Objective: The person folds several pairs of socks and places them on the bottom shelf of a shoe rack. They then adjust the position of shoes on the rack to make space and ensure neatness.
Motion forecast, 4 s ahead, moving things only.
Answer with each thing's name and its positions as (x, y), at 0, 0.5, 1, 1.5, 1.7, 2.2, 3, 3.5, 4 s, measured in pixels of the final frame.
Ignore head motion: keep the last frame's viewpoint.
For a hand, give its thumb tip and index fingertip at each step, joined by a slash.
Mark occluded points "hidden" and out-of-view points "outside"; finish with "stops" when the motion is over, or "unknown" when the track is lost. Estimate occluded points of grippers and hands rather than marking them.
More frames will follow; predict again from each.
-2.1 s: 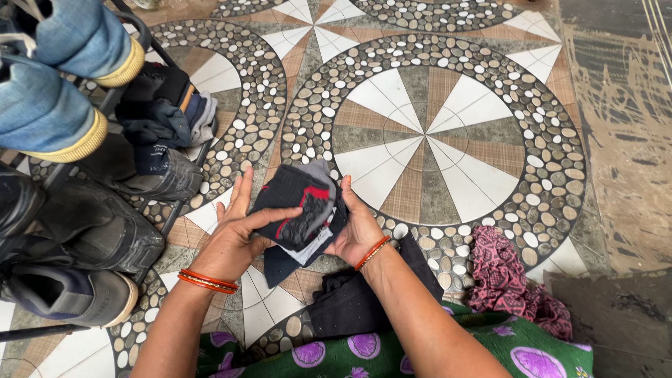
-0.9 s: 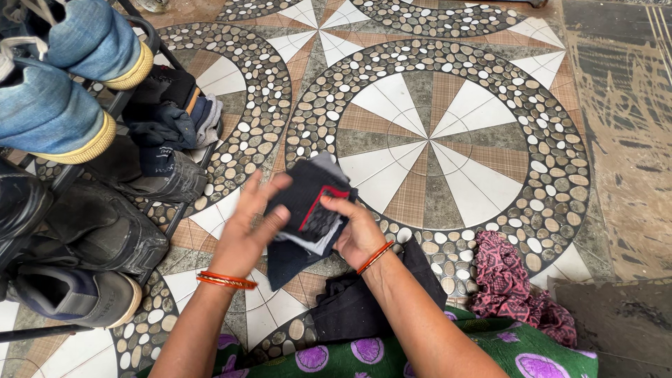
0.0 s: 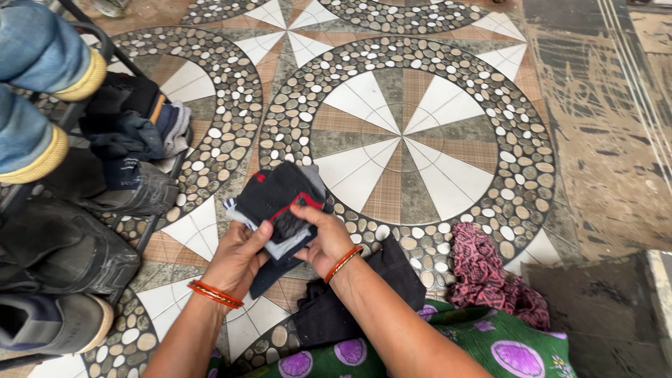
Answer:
stack of folded socks with a black and red pair: (279, 207) (238, 211) (262, 231) (268, 243) (263, 229) (262, 234) (261, 228) (258, 246) (256, 239)
left hand: (267, 219)/(268, 209) (227, 208)/(217, 199) (246, 225)/(257, 226) (261, 237)/(256, 229) (257, 224)/(253, 216) (262, 231)/(250, 233) (261, 229)/(249, 236) (197, 254)/(186, 227) (194, 272)/(191, 249)
right hand: (296, 206)/(288, 209) (281, 215)/(307, 196) (332, 174)/(328, 178) (296, 200)/(288, 195) (290, 196)/(281, 190) (282, 224)/(278, 211) (281, 254)/(269, 222) (267, 262)/(266, 237) (235, 270)/(262, 232)

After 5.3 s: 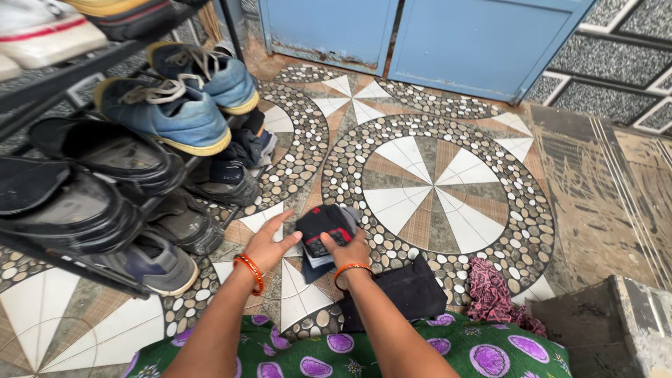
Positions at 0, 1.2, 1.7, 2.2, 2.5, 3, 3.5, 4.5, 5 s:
stack of folded socks with a black and red pair: (324, 231) (254, 245) (254, 245) (245, 240) (251, 242) (248, 243) (251, 243) stops
left hand: (300, 236)/(291, 210) (243, 240)/(219, 234) (244, 238)/(219, 232) (234, 238)/(222, 213) (234, 238)/(223, 217) (232, 237)/(223, 216) (235, 237)/(226, 217) (195, 216)/(183, 205) (197, 212)/(187, 201)
right hand: (322, 238)/(358, 229) (255, 243)/(240, 217) (253, 244)/(231, 217) (267, 249)/(259, 239) (271, 244)/(273, 226) (277, 236)/(274, 226) (261, 243)/(277, 243) (240, 199)/(233, 180) (232, 203)/(232, 193)

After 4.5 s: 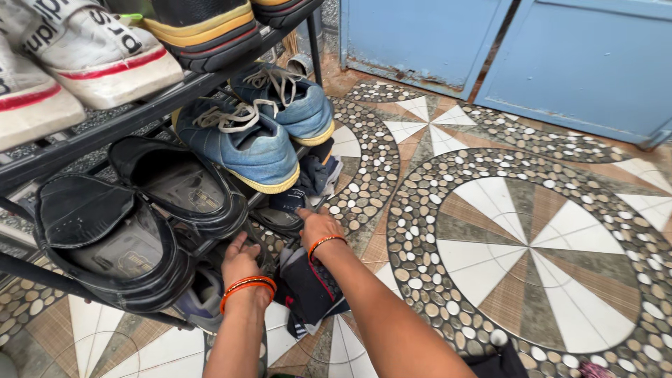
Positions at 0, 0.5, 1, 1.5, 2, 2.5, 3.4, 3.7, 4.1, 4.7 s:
navy ankle sock pair: (306, 182) (306, 182) (307, 189) (308, 187) (400, 273) (413, 294) (416, 299) (421, 295) (429, 292) (442, 295)
left hand: (256, 247)/(246, 231) (259, 244)/(250, 229) (264, 241)/(254, 222) (288, 235)/(295, 223) (341, 262)/(350, 248) (370, 298)/(385, 292) (372, 298)/(383, 288) (372, 317)/(388, 299) (378, 333)/(397, 305) (404, 322)/(403, 316)
right hand: (304, 234)/(299, 211) (294, 235)/(295, 223) (326, 202)/(319, 197) (314, 197)/(321, 182) (416, 304)/(417, 285) (445, 298)/(456, 288) (426, 326)/(408, 314) (409, 340)/(407, 297) (457, 270)/(466, 269) (481, 265)/(483, 260)

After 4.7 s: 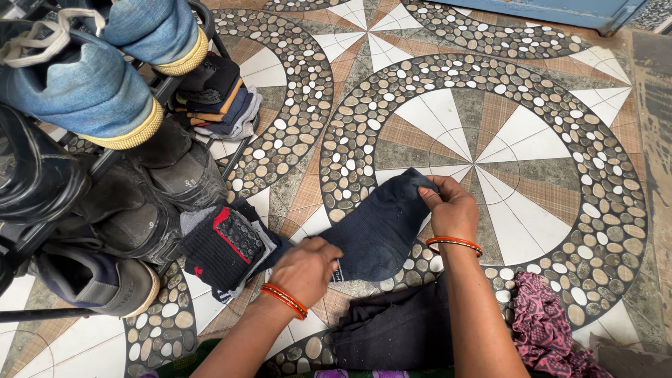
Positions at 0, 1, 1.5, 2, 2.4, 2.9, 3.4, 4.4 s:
navy ankle sock pair: (376, 229) (356, 242) (359, 247) (358, 249) (349, 248) (365, 248) (341, 242) (336, 258)
left hand: (336, 262)/(338, 256) (334, 282)/(341, 265) (327, 284)/(333, 260) (328, 284)/(333, 259) (328, 283)/(332, 259) (331, 264)/(340, 249) (328, 285)/(344, 268) (317, 241)/(326, 237)
right hand: (421, 188)/(424, 182) (375, 243)/(370, 222) (409, 235)/(390, 237) (381, 239)/(379, 232) (359, 253)/(361, 243) (383, 237)/(399, 222) (338, 246)/(354, 235) (356, 233)/(359, 231)

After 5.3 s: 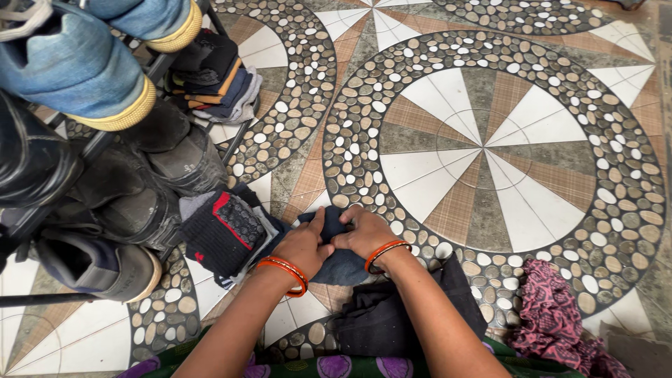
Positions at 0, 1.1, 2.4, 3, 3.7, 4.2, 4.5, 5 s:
navy ankle sock pair: (333, 247) (195, 282) (218, 265) (227, 242) (203, 218) (207, 221) (206, 220) (201, 236)
left hand: (329, 251)/(318, 208) (176, 261)/(206, 256) (171, 245)/(182, 215) (155, 219)/(154, 197) (174, 221)/(193, 206) (191, 231)/(209, 218) (197, 234)/(215, 218) (187, 212)/(178, 225)
right hand: (335, 244)/(344, 221) (194, 319)/(190, 270) (250, 277)/(260, 244) (259, 252)/(263, 229) (227, 211)/(236, 189) (230, 215)/(239, 193) (272, 223)/(272, 207) (258, 252)/(254, 231)

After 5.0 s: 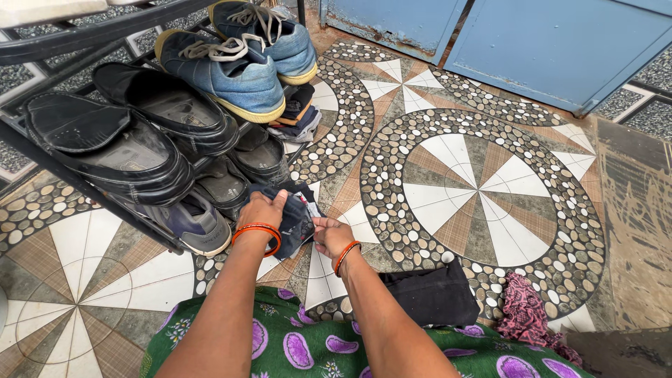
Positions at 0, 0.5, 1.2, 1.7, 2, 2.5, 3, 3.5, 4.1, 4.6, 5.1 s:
stack of folded socks with a black and red pair: (293, 220) (290, 226) (295, 222) (320, 194) (331, 189) (320, 192) (310, 197) (332, 198) (328, 162) (313, 124) (311, 136)
navy ankle sock pair: (284, 213) (255, 214) (242, 211) (259, 185) (298, 179) (303, 182) (297, 187) (318, 192) (320, 163) (305, 129) (309, 135)
left hand: (283, 192)/(266, 204) (286, 206)/(226, 192) (290, 225)/(242, 191) (307, 206)/(269, 161) (310, 178)/(289, 150) (297, 183)/(293, 162) (292, 183)/(283, 192) (308, 187)/(306, 208) (316, 166)/(287, 178) (304, 162)/(278, 159) (305, 164)/(279, 161)
right hand: (316, 236)/(313, 221) (307, 252)/(297, 233) (310, 245)/(305, 234) (317, 210)/(338, 205) (331, 193)/(347, 203) (298, 189)/(327, 172) (301, 189)/(331, 187) (323, 195)/(321, 205) (331, 168)/(327, 168) (318, 133)/(317, 134) (325, 136)/(334, 130)

